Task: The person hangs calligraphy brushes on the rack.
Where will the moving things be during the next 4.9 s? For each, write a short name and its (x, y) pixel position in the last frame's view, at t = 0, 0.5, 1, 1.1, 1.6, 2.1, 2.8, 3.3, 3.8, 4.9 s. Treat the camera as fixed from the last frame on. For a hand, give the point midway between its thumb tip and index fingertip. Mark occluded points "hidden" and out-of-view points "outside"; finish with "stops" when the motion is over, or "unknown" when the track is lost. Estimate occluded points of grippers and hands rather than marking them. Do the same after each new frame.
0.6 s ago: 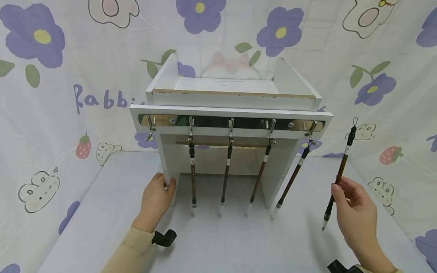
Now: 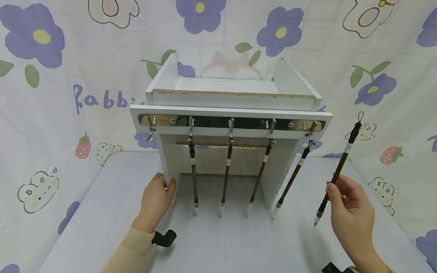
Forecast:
brown calligraphy brush with hanging loop: (337, 172) (319, 172) (296, 178) (291, 179) (266, 179) (250, 181) (231, 181) (215, 179) (197, 177) (193, 174)
right hand: (324, 176) (309, 180) (292, 182) (288, 182) (269, 183) (256, 185) (239, 186) (227, 185) (213, 184) (208, 181)

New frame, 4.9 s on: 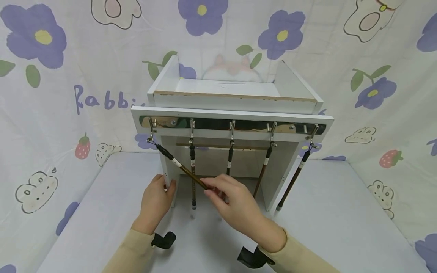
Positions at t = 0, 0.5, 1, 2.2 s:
brown calligraphy brush with hanging loop: (193, 176) (194, 175) (194, 175) (174, 183)
right hand: (208, 183) (210, 183) (220, 191) (192, 200)

